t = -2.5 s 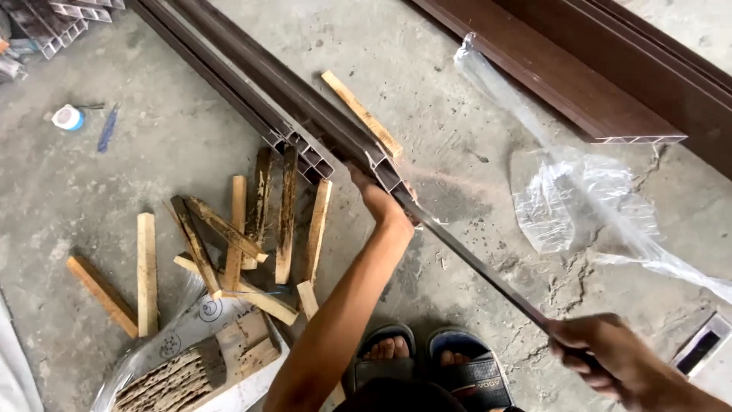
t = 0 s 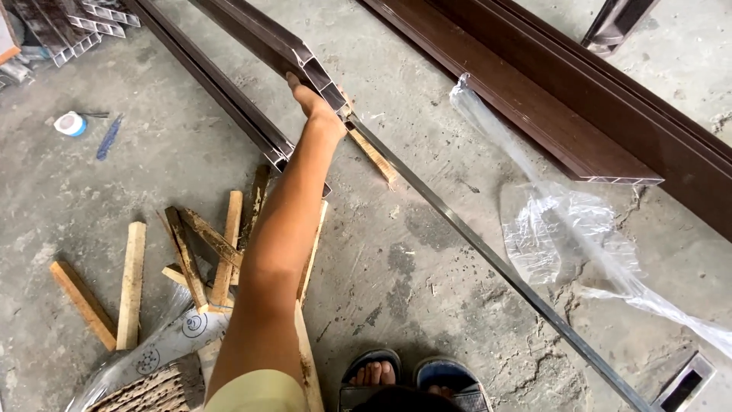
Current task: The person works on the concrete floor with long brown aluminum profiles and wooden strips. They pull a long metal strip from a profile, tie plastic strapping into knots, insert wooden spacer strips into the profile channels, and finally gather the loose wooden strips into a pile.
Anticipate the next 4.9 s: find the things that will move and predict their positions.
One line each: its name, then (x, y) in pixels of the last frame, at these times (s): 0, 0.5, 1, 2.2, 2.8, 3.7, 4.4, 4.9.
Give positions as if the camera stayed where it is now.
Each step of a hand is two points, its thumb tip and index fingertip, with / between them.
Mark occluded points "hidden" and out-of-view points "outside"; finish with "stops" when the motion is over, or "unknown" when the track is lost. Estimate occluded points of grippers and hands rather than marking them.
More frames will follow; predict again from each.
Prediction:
brown hollow profile: (274, 40) (304, 82) (326, 100) (351, 134) (313, 120) (265, 53) (221, 5) (218, 27)
long metal bar: hidden hidden (500, 335) (462, 295) (486, 303) (406, 233) stops
left hand: (284, 73)/(328, 79) (313, 118)/(343, 108) (343, 157)/(365, 155) (404, 236)/(420, 224) (390, 225)/(426, 217) (311, 137)/(343, 136) unknown

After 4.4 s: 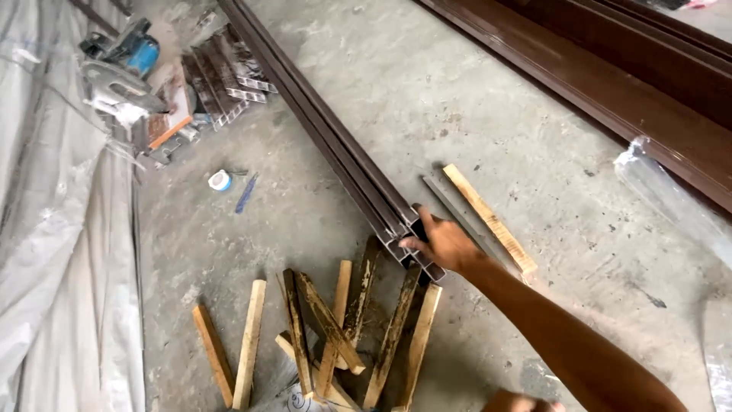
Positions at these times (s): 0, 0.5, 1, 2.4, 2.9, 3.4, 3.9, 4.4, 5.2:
brown hollow profile: (326, 128) (366, 346) stops
brown hollow profile: (583, 86) (583, 86) (602, 90) (568, 77) (511, 184) (457, 250) (453, 255) (474, 317) (493, 335)
right hand: (404, 243)/(420, 218) (657, 263)/(689, 232) outside outside outside outside outside outside outside

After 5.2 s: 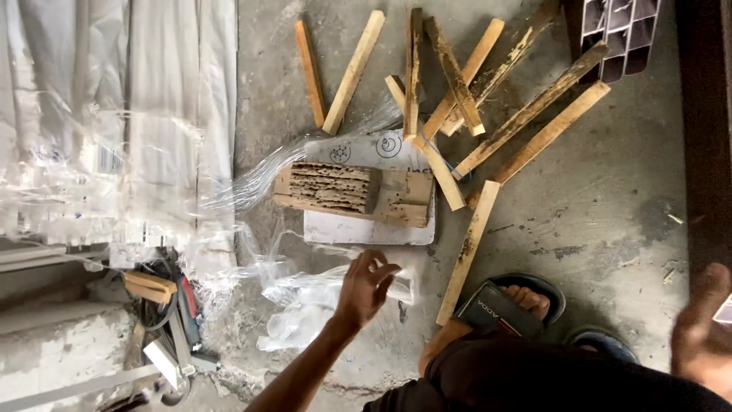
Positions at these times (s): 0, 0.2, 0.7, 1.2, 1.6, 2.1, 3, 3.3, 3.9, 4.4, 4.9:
short strip of clear plastic film: (395, 286) (473, 281) (560, 185) (677, 143) outside (622, 178) (663, 197) (702, 225) outside outside outside
long strip of clear plastic film: (303, 280) (347, 258) (480, 296) (611, 288) (444, 208) (490, 215) (541, 181) (567, 179) (575, 185) (587, 201) (588, 204)
left hand: (399, 284)/(401, 264) (455, 256)/(465, 243) (545, 177)/(535, 145) (594, 160)/(619, 127) (442, 165)/(452, 165) (468, 162)/(474, 171) (642, 158)/(636, 158) (663, 180)/(642, 184) (658, 188)/(636, 185) (633, 209)/(627, 228) (636, 196)/(629, 213)
right hand: (672, 277)/(680, 294) (541, 254)/(550, 223) (562, 209)/(580, 162) (729, 169)/(693, 155) outside (679, 203)/(649, 198) (649, 247)/(644, 239) (695, 229)/(667, 195) (692, 222)/(676, 210) (668, 221)/(657, 217) (660, 228)/(659, 214)

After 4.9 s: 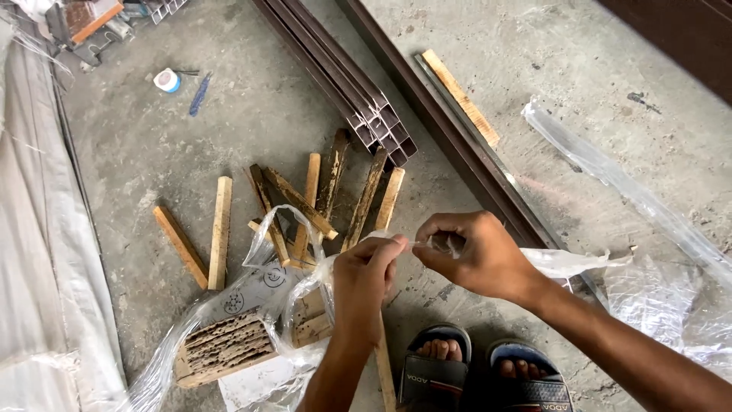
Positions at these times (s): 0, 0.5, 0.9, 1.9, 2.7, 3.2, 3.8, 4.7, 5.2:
short strip of clear plastic film: (549, 262) (567, 258) (568, 264) (598, 35) (447, 180) (408, 174) (422, 173) (420, 333) (417, 317)
long strip of clear plastic film: (303, 286) (309, 295) (315, 295) (254, 314) stops
left hand: (395, 241)/(404, 251) (412, 223)/(406, 235) (428, 225)/(430, 224) unknown
right hand: (422, 253)/(418, 244) (444, 220)/(460, 231) (439, 219)/(460, 232) outside/(596, 35) (513, 127)/(504, 156) (431, 191)/(433, 115) (408, 214)/(427, 230) (436, 337)/(427, 323) (432, 321)/(424, 320)

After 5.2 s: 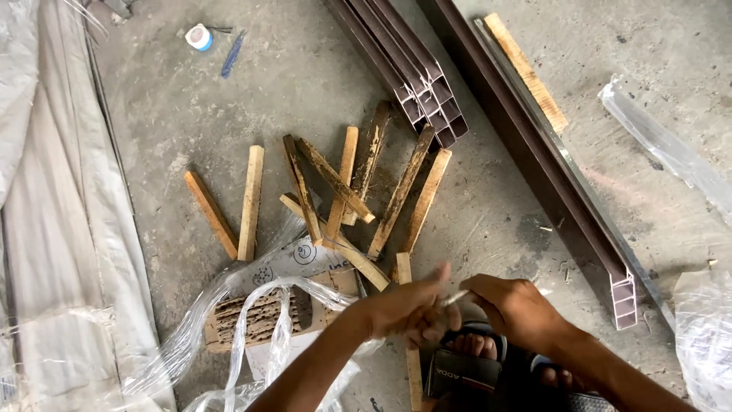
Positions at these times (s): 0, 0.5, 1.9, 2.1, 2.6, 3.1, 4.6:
short strip of clear plastic film: (455, 298) (445, 303) (414, 296) (413, 294) (431, 174) (423, 196) (502, 213)
light wooden strip: (426, 200) (426, 200) (426, 200) (426, 200) (447, 173) (489, 170) (496, 163)
left hand: (444, 272)/(456, 316) (433, 329)/(422, 317) (424, 293)/(409, 320) (411, 283)/(424, 309) (445, 204)/(432, 195) (465, 198)/(447, 185) (472, 207)/(487, 202)
right hand: (470, 302)/(461, 299) (463, 297)/(453, 291) (429, 295)/(424, 294) (424, 303)/(418, 310) (463, 183)/(446, 183) (464, 194)/(456, 196) (525, 215)/(524, 203)

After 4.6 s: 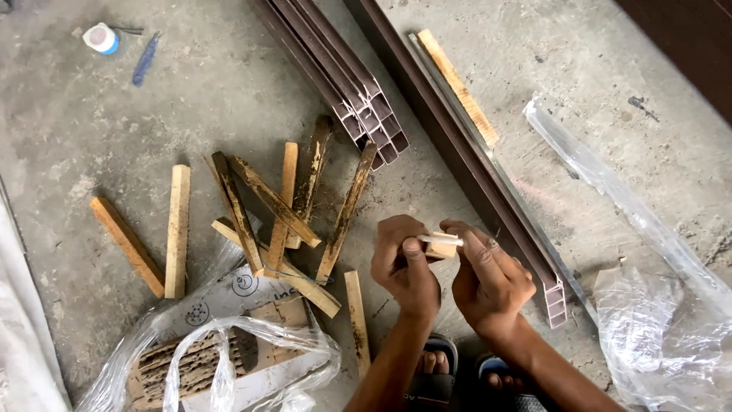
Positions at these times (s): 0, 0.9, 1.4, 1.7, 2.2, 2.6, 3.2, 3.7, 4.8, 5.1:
brown hollow profile: (446, 137) (446, 137) (446, 137) (441, 122) (505, 105) (489, 90) (503, 86) (519, 72) (501, 60) (484, 98)
short strip of clear plastic film: (441, 239) (449, 202) (590, 269) (509, 313) (608, 252) (516, 275) hidden hidden hidden hidden
light wooden strip: (441, 250) (460, 222) (615, 300) (572, 358) (668, 383) (614, 391) (604, 388) (605, 371) (542, 255) hidden
left hand: (412, 238)/(426, 229) (449, 236)/(442, 230) (438, 242)/(437, 226) (468, 221)/(461, 204) (457, 191)/(511, 203) (447, 185)/(493, 197) (441, 189)/(486, 195) (448, 187)/(494, 193) (429, 171)/(479, 185) (434, 164)/(489, 158)
right hand: (463, 238)/(461, 228) (454, 222)/(446, 197) (582, 304)/(575, 273) (518, 327)/(519, 303) (616, 290)/(593, 273) (543, 281)/(523, 304) (526, 258)/(529, 254) (530, 253)/(511, 260) (515, 246)/(507, 221) (523, 258)/(564, 202)

